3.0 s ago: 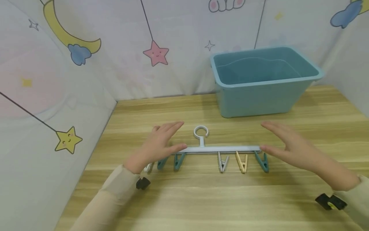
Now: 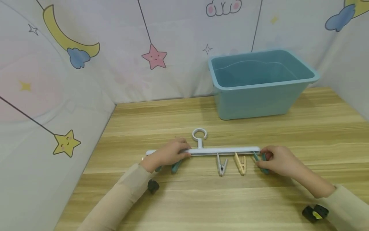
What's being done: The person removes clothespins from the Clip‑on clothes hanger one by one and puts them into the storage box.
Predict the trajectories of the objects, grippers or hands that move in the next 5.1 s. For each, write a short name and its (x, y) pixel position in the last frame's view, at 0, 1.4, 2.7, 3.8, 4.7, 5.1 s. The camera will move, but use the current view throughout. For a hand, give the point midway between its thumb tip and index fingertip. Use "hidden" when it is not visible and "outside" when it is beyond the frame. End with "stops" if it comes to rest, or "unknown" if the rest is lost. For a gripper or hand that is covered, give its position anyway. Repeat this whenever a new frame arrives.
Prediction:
pale blue clip-on hanger: (201, 151) (193, 136) (182, 111) stops
teal clothespin: (262, 163) (259, 143) (255, 115) (260, 120) (262, 115) (265, 111)
pale yellow clothespin: (240, 164) (231, 147) (228, 116) (231, 117) (230, 114) (230, 112)
left hand: (188, 152) (181, 139) (171, 116) stops
right hand: (253, 157) (251, 139) (246, 113) (249, 119) (247, 114) (248, 109)

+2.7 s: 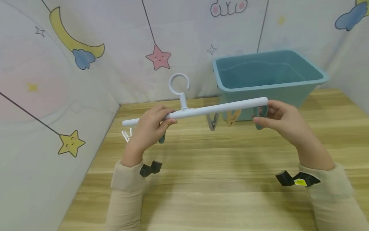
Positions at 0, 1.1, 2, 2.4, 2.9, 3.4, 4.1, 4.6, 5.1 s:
teal clothespin: (260, 117) (265, 123) (268, 118) (271, 113) (274, 111) (274, 109) (274, 108) (281, 90) (278, 77)
pale yellow clothespin: (232, 118) (235, 120) (234, 116) (234, 114) (237, 114) (240, 117) (233, 114) (229, 110) (230, 110)
right hand: (251, 115) (254, 121) (253, 116) (253, 111) (259, 105) (260, 103) (257, 105) (266, 82) (264, 70)

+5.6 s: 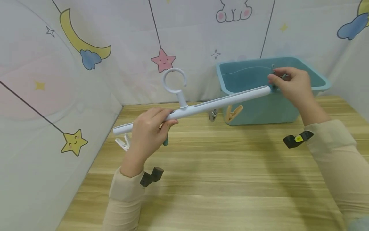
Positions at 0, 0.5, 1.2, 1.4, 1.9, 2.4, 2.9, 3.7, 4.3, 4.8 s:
pale blue clip-on hanger: (185, 112) (185, 112) (185, 113) (185, 113) (185, 112) (185, 112) (187, 112) (190, 113) (193, 115) (194, 116)
pale yellow clothespin: (233, 114) (233, 114) (233, 115) (233, 116) (233, 115) (233, 114) (235, 114) (239, 116) (241, 120) (243, 121)
left hand: (173, 116) (173, 117) (174, 117) (174, 117) (174, 117) (174, 116) (175, 116) (178, 117) (181, 119) (182, 120)
right hand: (265, 74) (263, 74) (259, 81) (260, 82) (270, 82) (268, 91) (254, 103) (238, 112) (235, 117) (233, 119)

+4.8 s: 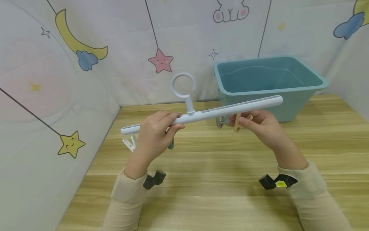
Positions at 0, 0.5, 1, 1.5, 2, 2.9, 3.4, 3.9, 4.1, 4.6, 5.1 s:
pale yellow clothespin: (241, 121) (242, 121) (243, 120) (243, 120) (243, 123) (249, 118) (250, 116) (250, 114) (250, 113) (245, 114) (248, 125)
right hand: (231, 119) (233, 120) (234, 119) (234, 118) (233, 121) (234, 115) (235, 111) (236, 107) (236, 105) (232, 110) (240, 122)

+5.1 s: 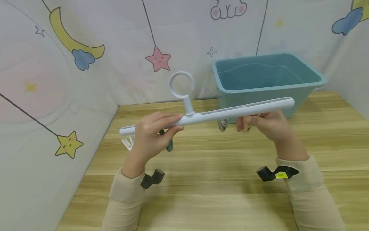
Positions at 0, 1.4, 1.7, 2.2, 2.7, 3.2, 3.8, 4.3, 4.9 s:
pale blue clip-on hanger: (191, 119) (191, 126) (188, 121) (184, 117) (184, 116) (183, 115) (185, 115) stops
pale yellow clothespin: (246, 124) hidden (242, 131) (242, 123) (242, 120) (244, 118) (248, 115) (249, 117) (250, 113)
left hand: (180, 123) (179, 128) (176, 124) (173, 120) (172, 119) (172, 117) (174, 119) (177, 120) (176, 117)

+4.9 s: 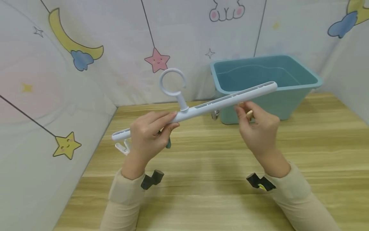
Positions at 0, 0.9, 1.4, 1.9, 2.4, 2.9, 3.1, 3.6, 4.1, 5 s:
pale blue clip-on hanger: (186, 114) (179, 109) (178, 109) (177, 109) (179, 109) (178, 109) (178, 110) (178, 108) (181, 110) (187, 114)
pale yellow clothespin: (248, 114) (259, 84) (252, 68) (249, 70) (249, 71) hidden hidden hidden hidden hidden
left hand: (175, 117) (168, 114) (167, 114) (167, 114) (168, 115) (168, 115) (167, 115) (167, 115) (170, 116) (176, 119)
right hand: (233, 107) (246, 89) (246, 74) (242, 71) (242, 73) (244, 76) (244, 77) (239, 84) (228, 100) (215, 114)

